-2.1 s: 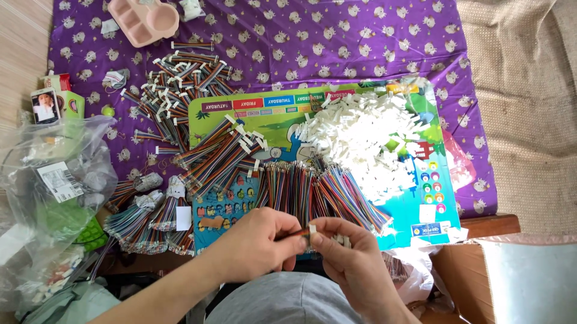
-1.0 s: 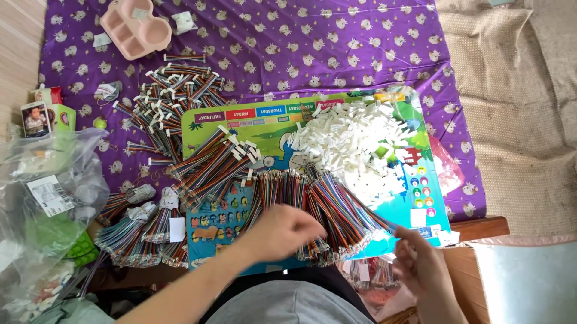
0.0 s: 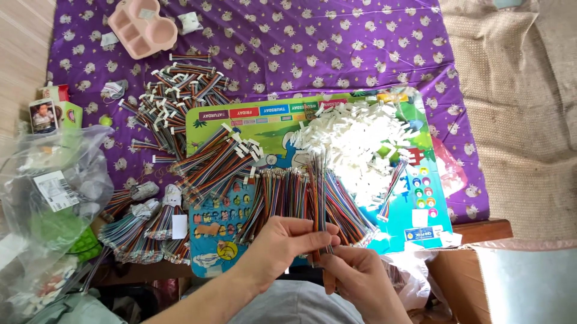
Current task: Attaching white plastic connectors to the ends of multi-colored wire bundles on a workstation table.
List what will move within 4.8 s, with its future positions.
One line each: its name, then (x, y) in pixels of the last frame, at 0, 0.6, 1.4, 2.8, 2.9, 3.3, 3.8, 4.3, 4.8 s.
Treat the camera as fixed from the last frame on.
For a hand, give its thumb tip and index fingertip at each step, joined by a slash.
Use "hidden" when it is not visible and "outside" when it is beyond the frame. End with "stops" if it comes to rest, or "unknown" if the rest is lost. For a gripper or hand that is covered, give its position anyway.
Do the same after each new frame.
multi-colored wire bundle: (319, 209) (308, 264) (290, 266) (270, 268) (269, 268) (267, 269) (258, 260) (258, 260) (257, 266)
white plastic connector: hidden hidden hidden (323, 237) (318, 238) (313, 244) (324, 251) (326, 252) (320, 256)
handful of white plastic connectors: hidden hidden hidden (344, 238) (342, 240) (347, 250) (348, 251) stops
left hand: (333, 236)/(339, 233) (346, 235)/(314, 251) (329, 234)/(338, 236) (317, 257)/(316, 270) (316, 260)/(314, 273) (310, 262)/(311, 271) (309, 260)/(302, 269) (308, 259)/(300, 268) (305, 267)/(295, 274)
right hand: (318, 255)/(329, 287) (344, 211)/(330, 223) (348, 204)/(315, 212) (324, 238)/(315, 211) (319, 238)/(317, 229) (319, 251)/(309, 245) (327, 255)/(319, 245) (330, 259)/(319, 247) (323, 260)/(314, 249)

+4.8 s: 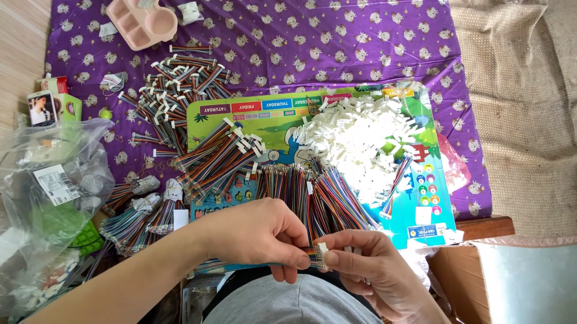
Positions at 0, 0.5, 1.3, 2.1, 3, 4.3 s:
multi-colored wire bundle: (260, 264) (260, 268) (262, 252) (290, 245) (232, 167) hidden
multi-colored wire bundle: (396, 185) (396, 185) (396, 185) (396, 185) (396, 185) (326, 183)
white plastic connector: (323, 254) (327, 265) (318, 251) (319, 244) (252, 147) hidden
left hand: (308, 265)/(298, 273) (312, 273)/(303, 282) (309, 261)/(296, 275) (307, 255)/(295, 271) (246, 152)/(245, 165) (338, 231)/(348, 221)
right hand: (326, 258)/(316, 246) (331, 270)/(322, 256) (318, 256)/(320, 254) (317, 250)/(318, 246) (390, 202)/(393, 208) (328, 234)/(326, 262)

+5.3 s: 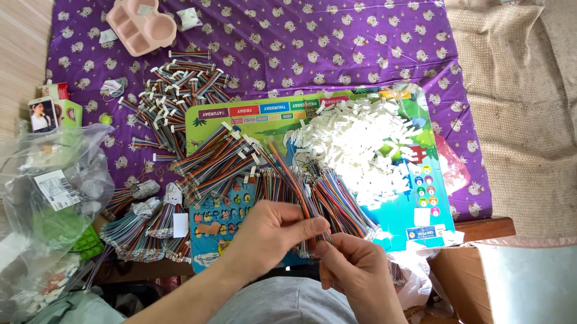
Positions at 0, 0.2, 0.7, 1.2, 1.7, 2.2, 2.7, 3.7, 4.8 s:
multi-colored wire bundle: (296, 191) (295, 184) (294, 215) (295, 271) (288, 266) (292, 267) (287, 258) (267, 279) (253, 273)
white plastic connector: hidden hidden hidden hidden hidden hidden hidden (318, 245) (317, 259)
left hand: (328, 223)/(323, 240) (331, 220)/(336, 228) (281, 164)/(295, 175) (332, 234)/(306, 253) (328, 237)/(327, 248) (325, 241)/(327, 250) (324, 231)/(324, 249) (316, 273)/(311, 283) (304, 270)/(296, 280)
right hand: (318, 242)/(326, 274) (321, 238)/(330, 269) (310, 263)/(307, 279) (324, 215)/(316, 222) (335, 211)/(312, 222) (330, 216)/(314, 221) (330, 217)/(318, 217) (316, 251)/(313, 230) (322, 260)/(314, 253)

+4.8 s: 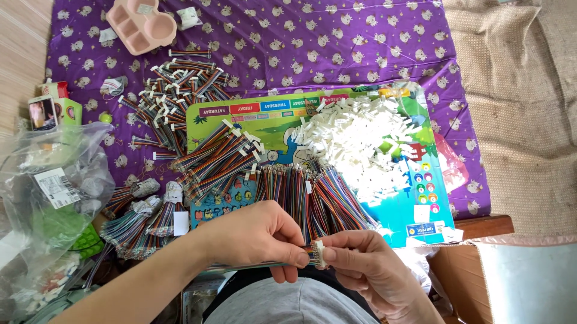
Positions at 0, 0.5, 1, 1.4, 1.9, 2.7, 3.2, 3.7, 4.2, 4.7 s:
multi-colored wire bundle: (257, 265) (259, 272) (261, 276) (259, 276) (271, 268) (266, 275) (266, 275) (289, 247) (263, 244) (291, 245)
handful of white plastic connectors: hidden (352, 262) (355, 263) (353, 264) (364, 261) (359, 258) (357, 259) (355, 258) (350, 256) (355, 254)
left hand: (307, 262)/(299, 272) (307, 275)/(299, 282) (314, 278)/(307, 280) (314, 270)/(304, 281) (321, 253)/(315, 272) (304, 254)/(303, 264) (307, 244)/(305, 255) (312, 250)/(297, 263) (315, 247)/(295, 258) (313, 257)/(289, 259)
right hand: (324, 254)/(316, 248) (323, 265)/(317, 260) (326, 263)/(323, 261) (320, 259)/(318, 257) (332, 261)/(332, 255) (331, 257)/(325, 253) (327, 258)/(322, 255) (325, 254)/(324, 246) (320, 253)/(322, 251) (326, 252)/(325, 248)

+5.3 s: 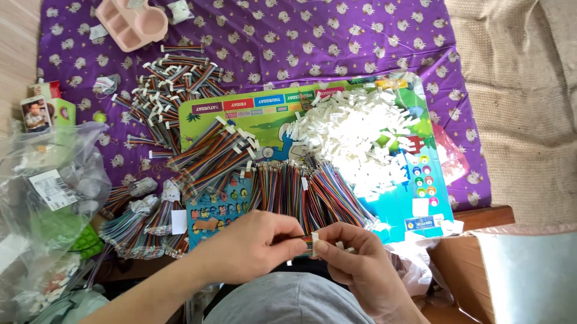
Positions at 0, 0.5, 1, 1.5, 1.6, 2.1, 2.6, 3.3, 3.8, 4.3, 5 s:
multi-colored wire bundle: (284, 241) (268, 260) (290, 254) (227, 165) (227, 161) hidden hidden hidden hidden hidden hidden
multi-colored wire bundle: hidden hidden hidden hidden hidden (355, 199) (354, 197) (334, 196) (316, 201) (297, 242) (283, 247)
white plastic connector: (315, 242) (317, 247) (317, 246) (248, 142) hidden hidden hidden hidden hidden hidden hidden
left hand: (307, 245)/(294, 258) (297, 240)/(291, 249) (301, 241)/(293, 253) (236, 150)/(236, 139) (248, 156)/(248, 144) (320, 225)/(319, 233) (325, 233)/(323, 239) (324, 240)/(342, 226) (330, 224)/(334, 216) (322, 199)/(327, 202) (322, 212)/(331, 219)
right hand: (317, 244)/(315, 243) (320, 250)/(317, 247) (317, 246)/(317, 247) (367, 222)/(371, 217) (358, 222)/(367, 218) (360, 220)/(375, 204) (353, 229)/(367, 222) (319, 241)/(328, 255) (301, 259)/(322, 271) (338, 200)/(323, 202) (330, 195)/(312, 198)

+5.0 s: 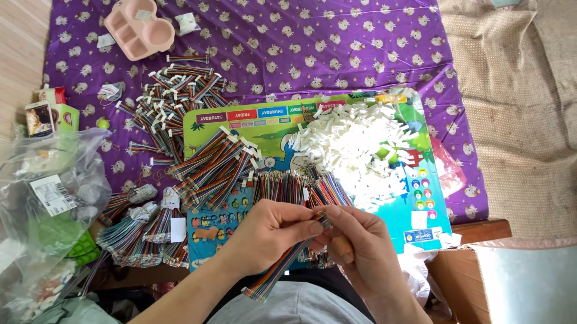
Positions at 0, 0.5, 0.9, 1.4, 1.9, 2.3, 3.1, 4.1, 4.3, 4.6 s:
multi-colored wire bundle: (284, 261) (288, 252) (273, 268) (271, 251) (271, 271) (270, 269) (255, 268) (252, 272) stops
white plastic connector: hidden hidden hidden (323, 236) (309, 234) (311, 241) (317, 257) stops
handful of white plastic connectors: hidden hidden hidden (336, 234) (334, 238) (332, 242) hidden (343, 257) stops
left hand: (324, 227)/(332, 235) (320, 224)/(328, 226) (319, 229)/(321, 243) (310, 224)/(318, 228) (312, 253)/(318, 258) (311, 256)/(319, 259) (305, 271)/(300, 278) (304, 267)/(298, 273) (304, 273)/(300, 279) (303, 270)/(294, 279)
right hand: (331, 209)/(313, 212) (326, 209)/(315, 210) (322, 213)/(309, 217) (340, 215)/(323, 199) (313, 228)/(312, 228) (316, 247)/(309, 234) (320, 260)/(312, 250) (315, 261)/(313, 257) (317, 270)/(313, 264) (311, 266)/(312, 266)

